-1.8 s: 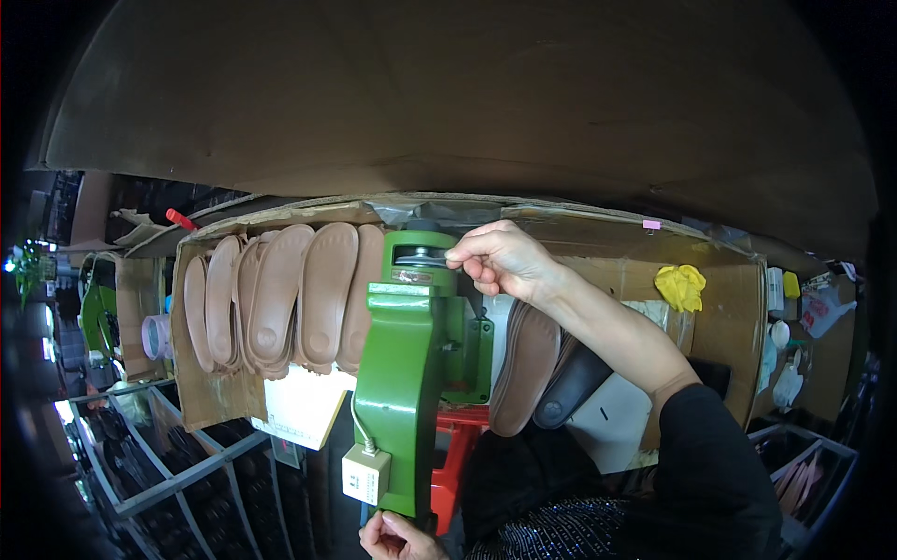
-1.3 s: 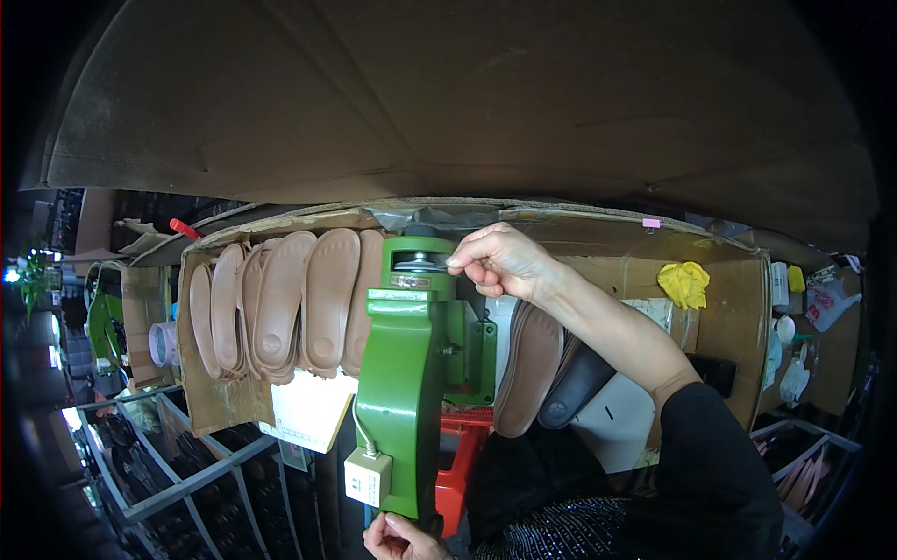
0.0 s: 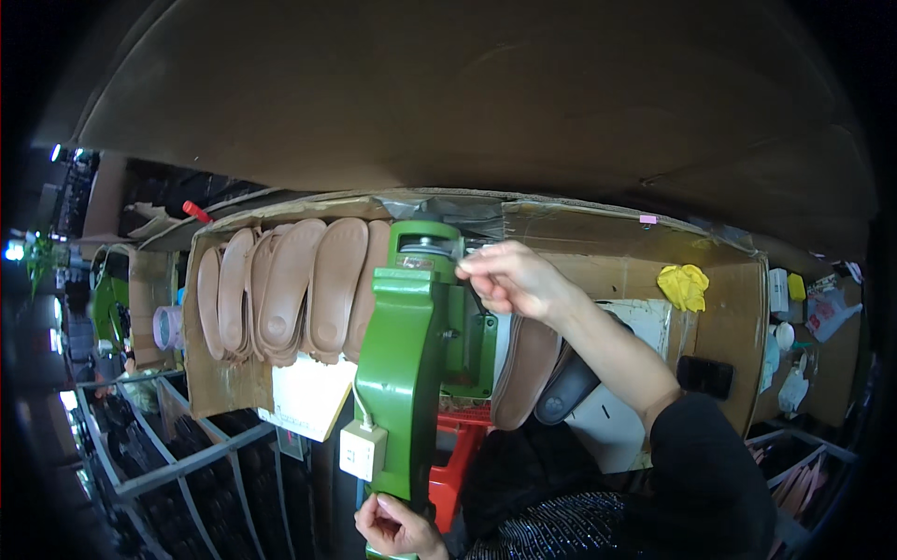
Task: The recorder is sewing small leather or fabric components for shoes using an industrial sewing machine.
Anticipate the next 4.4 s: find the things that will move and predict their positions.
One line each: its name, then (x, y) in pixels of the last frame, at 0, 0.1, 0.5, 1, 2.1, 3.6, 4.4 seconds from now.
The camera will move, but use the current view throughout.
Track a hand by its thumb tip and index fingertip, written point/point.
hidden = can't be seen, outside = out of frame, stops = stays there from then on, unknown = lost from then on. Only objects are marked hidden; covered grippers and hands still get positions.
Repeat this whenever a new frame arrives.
small thin metal blade: (455, 263) (471, 301) (468, 458) (450, 517) (453, 515) (468, 511) (466, 512)
left hand: (378, 500)/(374, 500) (380, 498)/(375, 497) (473, 476)/(456, 457) (456, 521)/(454, 518) (457, 519)/(454, 512) (465, 520)/(437, 506) unknown
right hand: (466, 266)/(466, 277) (485, 302)/(480, 317) (482, 457)/(482, 469) (461, 516)/(473, 525) (460, 517)/(473, 525) (476, 507)/(481, 515) (475, 511)/(480, 520)

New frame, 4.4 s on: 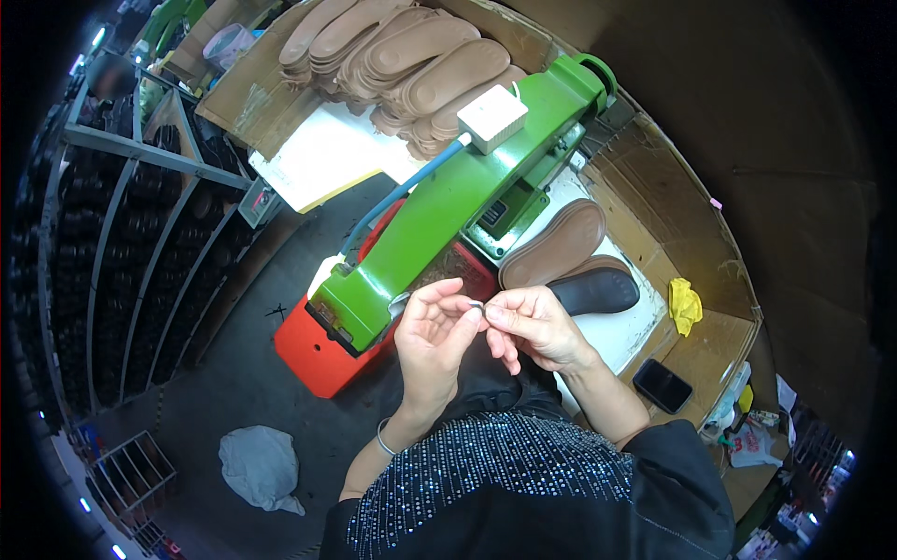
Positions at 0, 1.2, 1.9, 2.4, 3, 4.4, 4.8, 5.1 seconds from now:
small thin metal blade: (479, 307) (479, 305) (619, 161) (597, 98) (594, 98) hidden (596, 97) (594, 97)
right hand: (494, 307)/(483, 329) (494, 309)/(485, 327) (626, 175)/(613, 182) (611, 104)/(605, 108) (607, 105)/(601, 109) unknown

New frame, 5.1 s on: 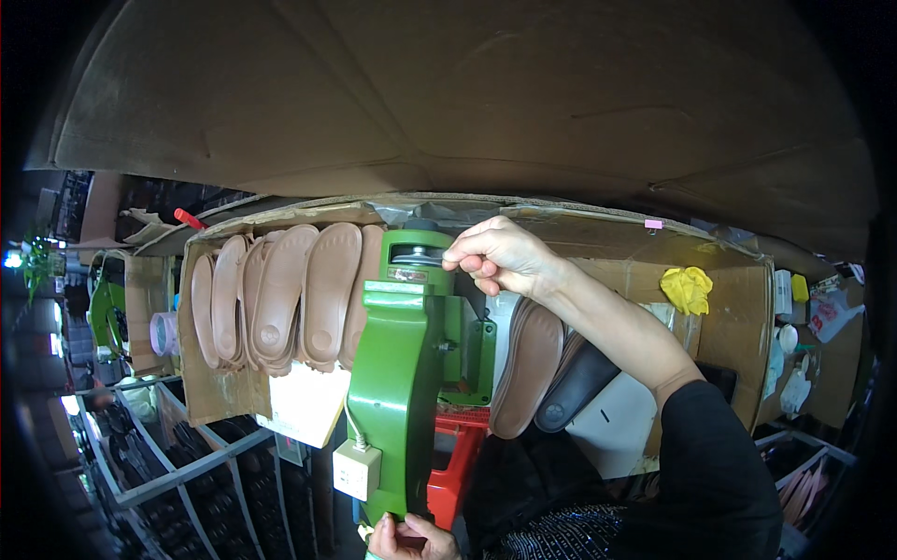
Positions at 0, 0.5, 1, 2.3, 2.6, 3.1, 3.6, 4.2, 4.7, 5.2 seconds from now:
small thin metal blade: (436, 260) (437, 261) (438, 261) (438, 258) (442, 260) (441, 261) (437, 259) (461, 298) (486, 502) (479, 554)
left hand: (399, 523)/(387, 517) (398, 522)/(389, 517) (398, 524)/(392, 519) (401, 521)/(388, 517) (399, 520)/(388, 515) (397, 525)/(390, 519) (396, 523)/(387, 516) (407, 517)/(389, 516) (477, 514)/(468, 493) (484, 558)/(482, 555)

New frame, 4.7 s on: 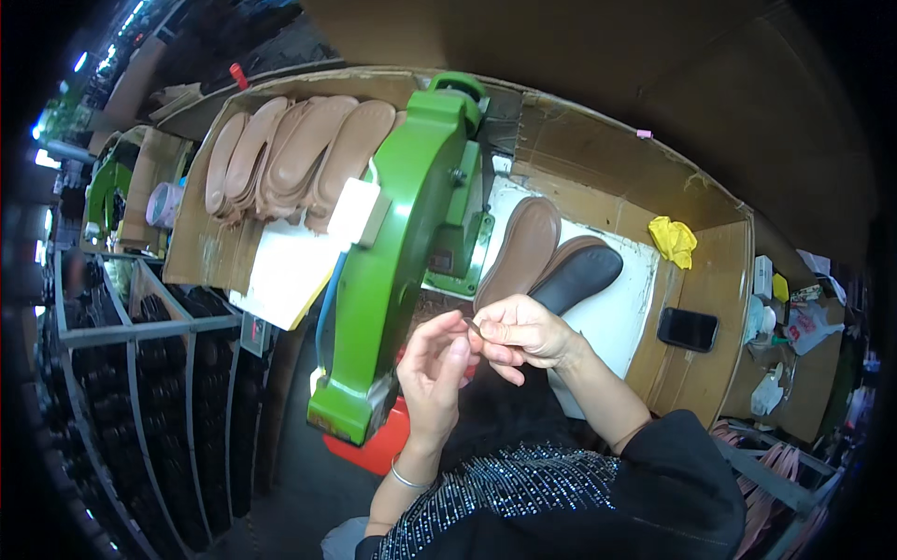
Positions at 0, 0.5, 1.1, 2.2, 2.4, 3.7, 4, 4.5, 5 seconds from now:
small thin metal blade: (472, 325) (444, 432) (445, 460) (436, 499) (435, 505) (515, 177) (470, 105) stops
left hand: (459, 342)/(452, 317) (448, 442)/(446, 436) (446, 466)/(445, 463) (432, 504)/(419, 483) (432, 509)/(418, 488) (435, 403)/(420, 389) (401, 347)/(373, 326) (383, 351)/(363, 332) (388, 344)/(366, 331)
right hand: (484, 322)/(479, 346) (454, 437)/(456, 452) (453, 464)/(457, 477) (443, 500)/(442, 508) (442, 507)/(441, 514) (530, 183)/(518, 187) (484, 105)/(478, 114) stops

